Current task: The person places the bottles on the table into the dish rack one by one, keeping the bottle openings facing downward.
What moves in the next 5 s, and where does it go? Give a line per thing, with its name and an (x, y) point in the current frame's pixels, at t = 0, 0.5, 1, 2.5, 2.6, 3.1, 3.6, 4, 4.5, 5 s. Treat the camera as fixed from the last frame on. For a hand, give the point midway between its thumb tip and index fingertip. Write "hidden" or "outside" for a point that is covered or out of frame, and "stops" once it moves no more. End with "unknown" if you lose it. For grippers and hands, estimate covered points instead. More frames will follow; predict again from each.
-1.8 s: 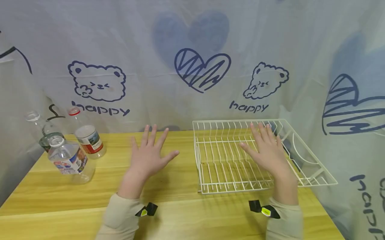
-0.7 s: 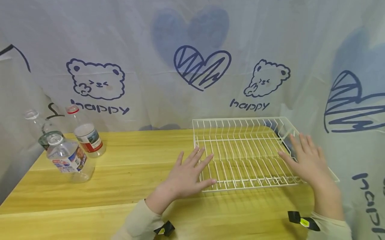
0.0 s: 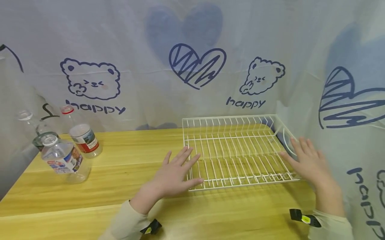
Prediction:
white wire dish rack: (242, 150) (226, 150) (212, 149) (171, 148) stops
right hand: (280, 143) (268, 145) (255, 147) unknown

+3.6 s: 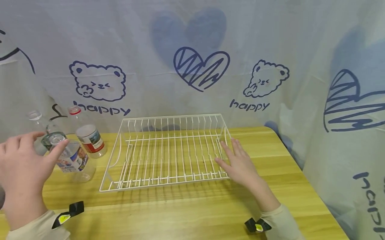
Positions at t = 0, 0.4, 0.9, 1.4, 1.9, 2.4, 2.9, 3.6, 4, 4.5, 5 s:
clear bottle with blue and white label: (72, 158) (72, 158) (72, 159) (72, 157) (70, 147) (80, 137) (80, 138) (89, 133) (108, 133) (132, 134) (151, 136)
left hand: (57, 136) (63, 145) (69, 151) (73, 148) (76, 141) (87, 137) (87, 137) (94, 134) (112, 134) (133, 137) (150, 143)

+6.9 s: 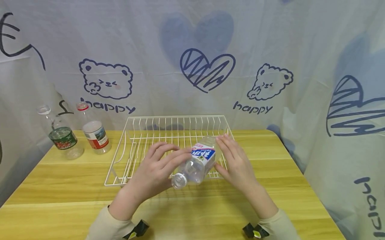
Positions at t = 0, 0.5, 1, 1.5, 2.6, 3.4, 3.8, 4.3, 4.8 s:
clear bottle with blue and white label: (199, 161) (199, 159) (203, 149) (204, 142) (196, 152) (192, 161) (187, 152) (185, 129) (193, 110)
left hand: (186, 165) (184, 161) (178, 152) (178, 153) (191, 161) (191, 161) (187, 151) (184, 129) (192, 111)
right hand: (213, 150) (212, 152) (214, 151) (216, 150) (212, 157) (209, 159) (214, 150) (226, 142) (226, 142)

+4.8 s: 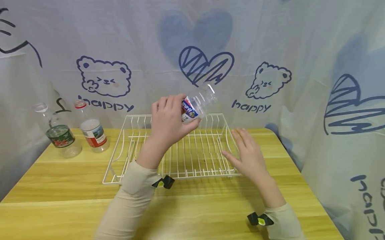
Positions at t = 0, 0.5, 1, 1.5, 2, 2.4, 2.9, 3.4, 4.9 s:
clear bottle with blue and white label: (191, 108) (205, 103) (208, 107) (210, 115) (209, 121) (210, 122) (209, 125) stops
left hand: (191, 109) (203, 103) (205, 102) (206, 108) (202, 113) (203, 116) (204, 118) (203, 119) (202, 105)

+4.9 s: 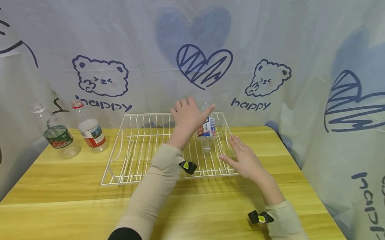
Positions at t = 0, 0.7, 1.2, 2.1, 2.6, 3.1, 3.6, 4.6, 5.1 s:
clear bottle with red and white label: (90, 127) (90, 127) (90, 127) (90, 127) (90, 127) (90, 127) (90, 128) (88, 124) (91, 117)
left hand: (201, 104) (179, 114) (143, 121) (87, 121) (84, 121) (84, 118) (89, 120) (90, 118) (102, 116)

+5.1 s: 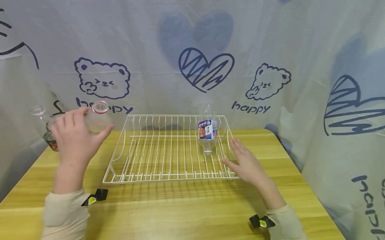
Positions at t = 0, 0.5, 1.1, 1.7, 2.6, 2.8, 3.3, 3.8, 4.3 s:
clear bottle with red and white label: (94, 120) (116, 125) (146, 134) (173, 145) (203, 170) (204, 167) (209, 151) (208, 150) (201, 153)
left hand: (104, 119) (124, 122) (153, 136) (174, 151) (194, 171) (191, 170) (179, 160) (178, 157) (179, 155)

